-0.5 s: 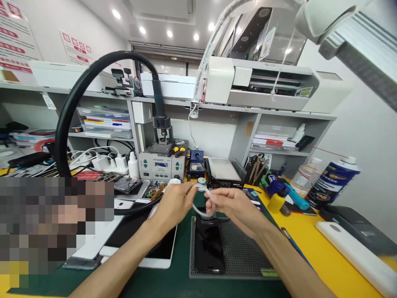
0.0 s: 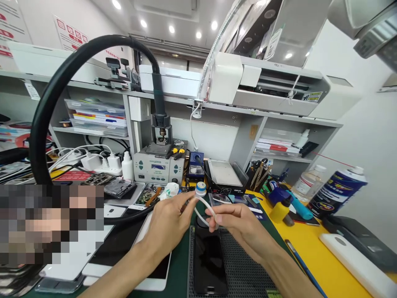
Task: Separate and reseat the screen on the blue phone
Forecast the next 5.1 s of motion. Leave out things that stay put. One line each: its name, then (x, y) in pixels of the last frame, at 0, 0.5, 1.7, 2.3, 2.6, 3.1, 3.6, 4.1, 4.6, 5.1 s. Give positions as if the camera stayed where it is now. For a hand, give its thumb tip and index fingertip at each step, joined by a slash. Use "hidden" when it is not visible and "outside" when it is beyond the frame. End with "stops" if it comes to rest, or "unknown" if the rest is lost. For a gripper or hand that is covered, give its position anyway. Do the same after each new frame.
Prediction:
left hand: (196, 201)/(198, 194) (196, 201)/(196, 195) (196, 207)/(205, 199) (195, 210)/(205, 200) (194, 211)/(205, 201) (190, 210)/(203, 202) (188, 210)/(203, 200) (182, 206)/(201, 195) (183, 207)/(202, 196) (185, 210)/(203, 197)
right hand: (213, 217)/(206, 214) (215, 218)/(208, 217) (213, 218)/(207, 221) (212, 217)/(210, 228) (214, 223)/(208, 229) (209, 223)/(203, 229) (207, 223)/(202, 230) (208, 216)/(201, 216) (206, 214)/(200, 210) (207, 213)/(201, 214)

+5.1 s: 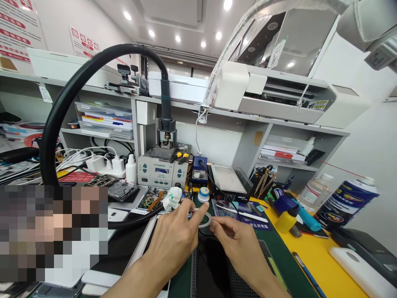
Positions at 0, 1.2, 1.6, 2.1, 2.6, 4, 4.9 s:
thin white tape roll: (201, 219) (208, 218) (207, 221) (208, 222) (207, 224) (209, 221) (214, 218)
left hand: (189, 216)/(208, 203) (203, 221)/(213, 215) (203, 225)/(212, 220) (205, 225)/(209, 218) (204, 224)/(208, 220) (204, 224)/(209, 221) (213, 220)/(215, 219)
right hand: (212, 220)/(206, 222) (221, 217)/(214, 217) (222, 222)/(215, 221) (223, 226)/(220, 230) (220, 224)/(212, 221) (221, 223)/(214, 219) (226, 219)/(221, 215)

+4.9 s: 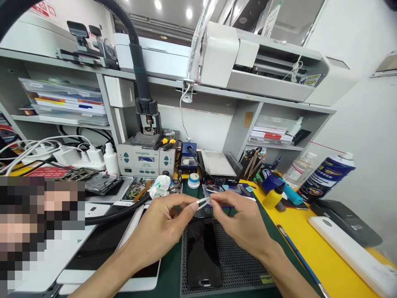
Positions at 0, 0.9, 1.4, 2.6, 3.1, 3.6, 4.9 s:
thin white tape roll: (202, 204) (198, 205) (200, 207) (199, 215) (208, 228) (210, 230) (237, 205)
left hand: (200, 206)/(204, 204) (195, 212)/(203, 206) (198, 210)/(206, 210) (200, 211)/(208, 207) (204, 202)/(212, 209) (209, 205)/(214, 214) outside/(218, 243)
right hand: (215, 203)/(209, 200) (212, 206)/(205, 205) (217, 205)/(216, 209) (206, 205)/(211, 213) (207, 207)/(203, 203) (205, 209)/(197, 204) (236, 183)/(233, 187)

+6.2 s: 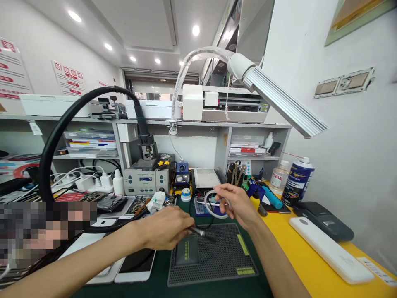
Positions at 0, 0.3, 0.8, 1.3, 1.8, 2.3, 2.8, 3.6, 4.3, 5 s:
blue phone with black screen: hidden (166, 244) (165, 255) (163, 263) (163, 263) (163, 265) (162, 269) (153, 268) (163, 260) (174, 249)
thin white tape roll: (217, 204) (215, 213) hidden hidden hidden hidden hidden hidden (200, 232) (203, 228)
right hand: (215, 187)/(214, 191) (211, 200)/(213, 208) (200, 227)/(204, 234) (203, 237)/(200, 244) (203, 245)/(196, 252) (203, 243)/(195, 250) (206, 246)/(204, 257) (201, 238)/(197, 251) (191, 236)/(196, 243) (201, 238)/(205, 241)

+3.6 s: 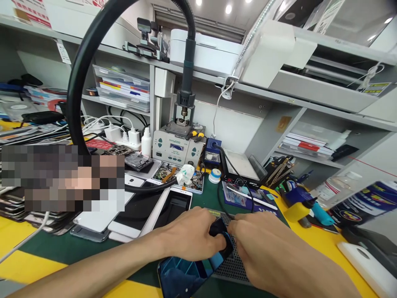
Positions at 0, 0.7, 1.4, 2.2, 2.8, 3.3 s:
blue phone with black screen: (195, 262) (215, 266) (233, 259) (240, 261) (227, 256) (220, 259)
thin white tape roll: hidden (267, 246) (290, 254) (285, 239) (277, 234) (266, 233)
left hand: (220, 239)/(207, 238) (230, 260)/(215, 255) (261, 273)/(226, 277) (254, 258)/(235, 265) (233, 255)/(239, 252) (238, 250)/(235, 248)
right hand: (253, 245)/(247, 259) (255, 248)/(258, 258) (286, 267)/(308, 284) (282, 247)/(296, 261) (276, 245)/(292, 259) (265, 245)/(276, 260)

